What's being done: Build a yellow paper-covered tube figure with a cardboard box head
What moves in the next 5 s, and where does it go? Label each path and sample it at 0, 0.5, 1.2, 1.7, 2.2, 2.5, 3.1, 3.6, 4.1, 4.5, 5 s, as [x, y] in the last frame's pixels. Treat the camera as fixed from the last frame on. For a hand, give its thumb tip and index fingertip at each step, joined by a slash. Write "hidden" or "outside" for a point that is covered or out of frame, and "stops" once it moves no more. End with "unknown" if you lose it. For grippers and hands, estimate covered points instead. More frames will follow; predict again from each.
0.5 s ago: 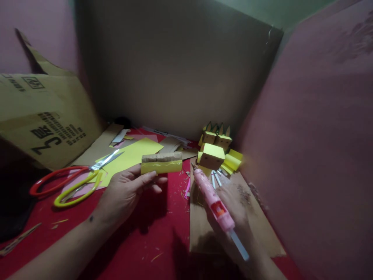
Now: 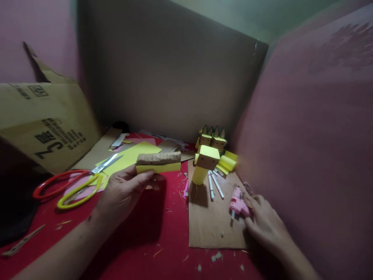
yellow paper-covered cardboard tube: [159, 163] [174, 179] [170, 172] [167, 174] [166, 179] [168, 182] [172, 183] [170, 183] [165, 191] stops
pink hot glue gun: [239, 202] [246, 211] stops
left hand: [158, 172]/[159, 167] [166, 190]/[167, 193] [163, 182]/[165, 181] [160, 179]/[163, 177] [159, 179]/[161, 179] [162, 182]/[165, 180] [166, 184]/[167, 186] [164, 183]/[163, 187] [165, 185]/[164, 188] [164, 185]/[164, 189] [167, 190]/[168, 190]
right hand: [248, 210]/[243, 197] [201, 173]/[194, 190] [176, 184]/[173, 170] [176, 179]/[174, 160] [178, 188]/[172, 163] [185, 189]/[174, 168] [181, 173]/[177, 170] [180, 173]/[174, 171] [175, 187]/[166, 177] [175, 192]/[164, 180] [170, 199]/[161, 181]

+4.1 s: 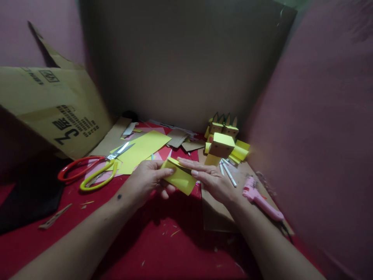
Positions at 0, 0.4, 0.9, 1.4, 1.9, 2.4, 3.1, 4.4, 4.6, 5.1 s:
yellow paper-covered cardboard tube: [180, 176] [178, 177] [179, 177] [179, 176] [183, 167] [179, 169] [179, 169] [188, 169] [184, 170] [178, 167]
left hand: [179, 170]/[178, 173] [177, 171]/[178, 175] [181, 175]/[181, 176] [176, 165]/[181, 171] [174, 161]/[180, 164] [186, 170]/[180, 168] [185, 169]/[180, 167] [177, 162]/[178, 169] [187, 170]/[179, 169] [180, 168]/[176, 163]
right hand: [190, 172]/[180, 162] [190, 177]/[178, 165] [185, 184]/[175, 167] [189, 177]/[180, 161] [193, 165]/[194, 173] [187, 173]/[187, 177] [190, 169]/[192, 180] [189, 174]/[190, 171] [187, 176]/[187, 172] [191, 169]/[192, 179]

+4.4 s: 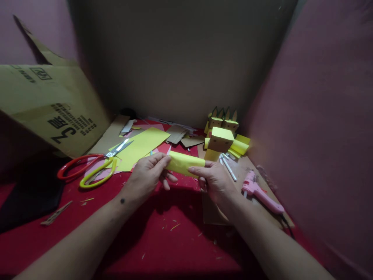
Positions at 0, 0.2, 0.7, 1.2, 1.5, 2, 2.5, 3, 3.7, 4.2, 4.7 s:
yellow paper-covered cardboard tube: [185, 164] [182, 165] [176, 162] [179, 162] [175, 163] [185, 163] [180, 160] [180, 158] [181, 161] stops
left hand: [174, 157]/[175, 165] [185, 165]/[177, 164] [178, 164]/[173, 159] [180, 164]/[175, 161] [180, 163]/[174, 160] [184, 168]/[183, 163] [176, 160]/[174, 160] [177, 162]/[174, 156] [165, 159]/[170, 155] [171, 160]/[174, 157] [180, 166]/[175, 152]
right hand: [186, 169]/[188, 166] [185, 171]/[185, 167] [189, 164]/[190, 174] [188, 167]/[190, 173] [190, 166]/[188, 170] [186, 168]/[186, 160] [198, 164]/[197, 167] [188, 168]/[185, 168] [191, 174]/[187, 167] [191, 170]/[189, 169] [192, 161]/[191, 171]

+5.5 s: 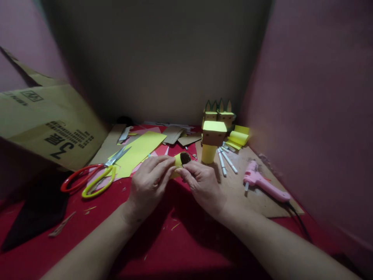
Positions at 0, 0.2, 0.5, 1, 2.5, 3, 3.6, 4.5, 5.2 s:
yellow paper-covered cardboard tube: [180, 163] [181, 162] [180, 159] [177, 162] [178, 165] [174, 173] [170, 171] [170, 169] [160, 156]
left hand: [173, 167]/[175, 161] [172, 169]/[175, 160] [172, 171]/[180, 166] [173, 169]/[177, 169] [142, 144]/[146, 152] [164, 168]/[169, 163] [158, 160]/[163, 166] [156, 157]/[164, 161] [153, 158]/[156, 154]
right hand: [178, 169]/[178, 178] [179, 173]/[172, 173] [181, 166]/[176, 173] [178, 172]/[171, 177] [189, 157]/[191, 158] [185, 161]/[186, 165] [182, 166]/[183, 171] [181, 165]/[185, 176] [187, 157]/[186, 160]

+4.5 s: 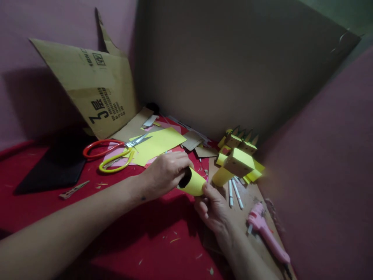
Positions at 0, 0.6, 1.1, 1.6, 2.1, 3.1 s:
yellow paper-covered cardboard tube: [192, 181] [187, 164] [187, 165] [194, 184] [207, 189] [203, 200]
left hand: [186, 165]/[191, 171] [180, 163]/[184, 161] [186, 167]/[187, 163] [195, 184]/[196, 185] [194, 169]/[190, 164] [195, 199]/[196, 202]
right hand: [204, 182]/[199, 192] [212, 177]/[206, 177] [202, 182]/[204, 190] unknown

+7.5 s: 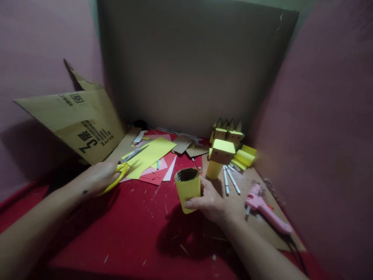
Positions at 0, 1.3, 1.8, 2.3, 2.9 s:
yellow paper-covered cardboard tube: [188, 190] [183, 173] [186, 173] [185, 175] [189, 182]
left hand: [127, 169]/[121, 174] [173, 163]/[172, 168] [176, 166]/[174, 172] [188, 187]/[187, 172] [179, 171]/[179, 174]
right hand: [184, 211]/[183, 184] [204, 167]/[183, 169] [198, 173]/[190, 169] [191, 174]/[184, 171] [186, 187]/[188, 181]

